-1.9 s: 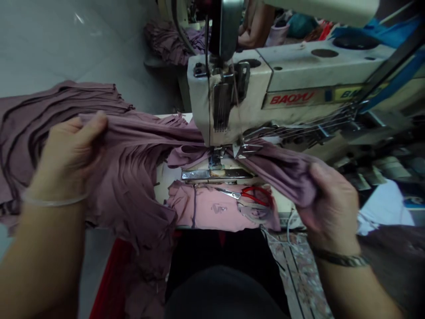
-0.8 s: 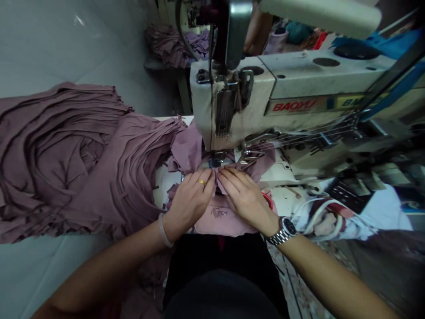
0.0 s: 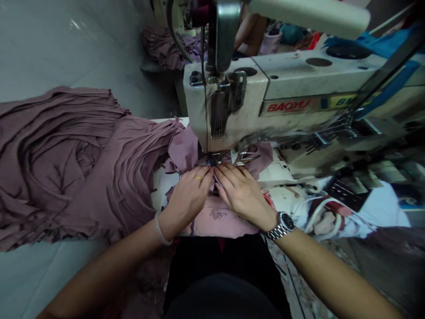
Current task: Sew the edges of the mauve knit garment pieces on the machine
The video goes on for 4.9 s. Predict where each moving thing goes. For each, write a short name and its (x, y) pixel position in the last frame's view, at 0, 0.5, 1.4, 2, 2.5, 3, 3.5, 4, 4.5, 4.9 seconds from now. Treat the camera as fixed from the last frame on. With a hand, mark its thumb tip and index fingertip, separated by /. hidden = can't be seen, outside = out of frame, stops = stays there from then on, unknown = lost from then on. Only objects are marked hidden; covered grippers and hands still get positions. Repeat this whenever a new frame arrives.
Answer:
mauve knit fabric piece: (185, 154) (185, 151) (188, 145) hidden hidden hidden hidden hidden hidden hidden
mauve knit fabric piece: hidden hidden (159, 137) (158, 141) (156, 144) (185, 155) (183, 156) (180, 157) stops
mauve knit fabric piece: hidden hidden hidden hidden (275, 166) (232, 168) (241, 169) stops
left hand: (206, 184)/(213, 172) (214, 186)/(214, 178) (160, 130)/(155, 125) unknown

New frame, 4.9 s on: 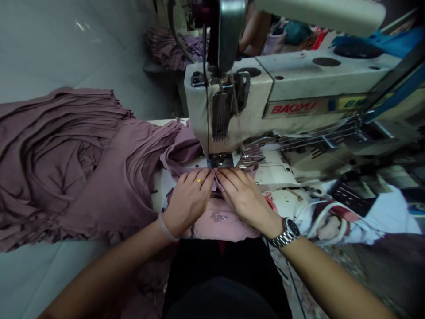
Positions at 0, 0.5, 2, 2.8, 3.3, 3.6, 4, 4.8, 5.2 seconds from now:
mauve knit fabric piece: (179, 157) (183, 157) (190, 146) hidden hidden hidden hidden hidden hidden
mauve knit fabric piece: hidden hidden (157, 139) (164, 143) (169, 146) (158, 148) (176, 154) (192, 165) (188, 163)
mauve knit fabric piece: hidden hidden hidden hidden (257, 175) (263, 175) (260, 177) (251, 166) (251, 166)
left hand: (209, 187)/(214, 172) (208, 191)/(215, 183) (159, 131)/(156, 128) unknown

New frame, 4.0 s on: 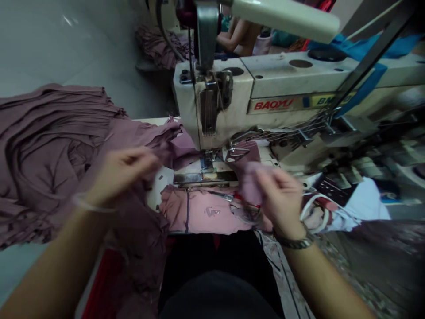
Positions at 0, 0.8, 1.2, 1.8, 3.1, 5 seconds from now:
mauve knit fabric piece: (169, 151) (186, 162) (182, 160) (181, 161) (182, 157) (185, 154)
mauve knit fabric piece: (248, 170) (241, 161) (241, 161) (241, 161) (237, 158) hidden
left hand: (156, 161)/(157, 155) (195, 184)/(201, 182) (199, 187)/(207, 174) (202, 187)/(209, 173) (200, 183)/(208, 176) (141, 152)/(150, 150)
right hand: (263, 176)/(256, 169) (230, 189)/(221, 175) (221, 189)/(213, 175) (218, 190)/(210, 177) (212, 182)/(207, 175) (260, 130)/(255, 130)

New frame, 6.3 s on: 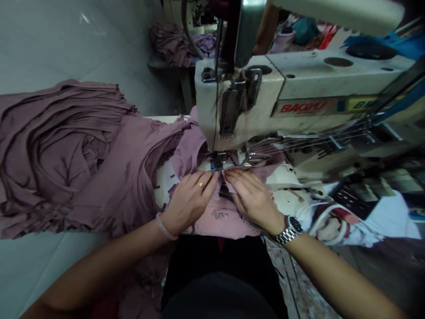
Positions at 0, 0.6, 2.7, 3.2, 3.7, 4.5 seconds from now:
mauve knit fabric piece: (188, 154) (189, 153) (193, 141) hidden hidden hidden
mauve knit fabric piece: hidden hidden hidden hidden (177, 147) (167, 154)
mauve knit fabric piece: hidden hidden hidden hidden (267, 165) (288, 175)

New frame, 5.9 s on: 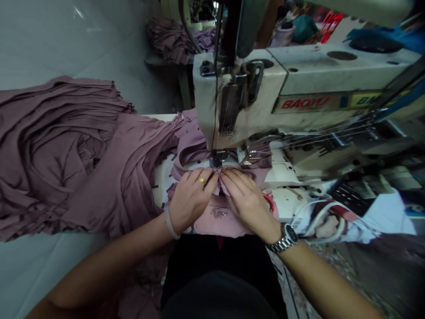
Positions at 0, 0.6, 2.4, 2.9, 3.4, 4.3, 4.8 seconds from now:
mauve knit fabric piece: hidden hidden (190, 133) (167, 153) (166, 142) (183, 156) (181, 156)
mauve knit fabric piece: hidden hidden hidden hidden (271, 178) (249, 169) (252, 167)
left hand: (212, 185)/(218, 173) (210, 183)/(218, 171) (190, 110)/(191, 112) (136, 160)/(142, 156) (149, 135)/(155, 132) (209, 189)/(216, 176) (210, 188)/(216, 175)

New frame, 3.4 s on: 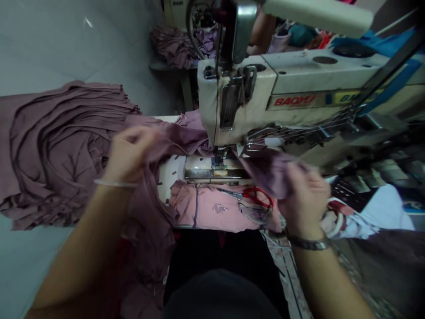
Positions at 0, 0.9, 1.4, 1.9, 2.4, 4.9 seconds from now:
mauve knit fabric piece: (171, 139) (186, 152) (185, 153) (184, 151) (183, 149) hidden
mauve knit fabric piece: (269, 171) (248, 164) (251, 163) (252, 162) (252, 161) hidden
left hand: (157, 132)/(161, 130) (211, 183)/(217, 171) (212, 182)/(218, 170) (211, 182)/(218, 170) (209, 180)/(218, 166) (165, 148)/(175, 144)
right hand: (285, 174)/(278, 152) (235, 184)/(227, 170) (227, 185)/(221, 170) (229, 184)/(220, 169) (225, 182)/(221, 167) unknown

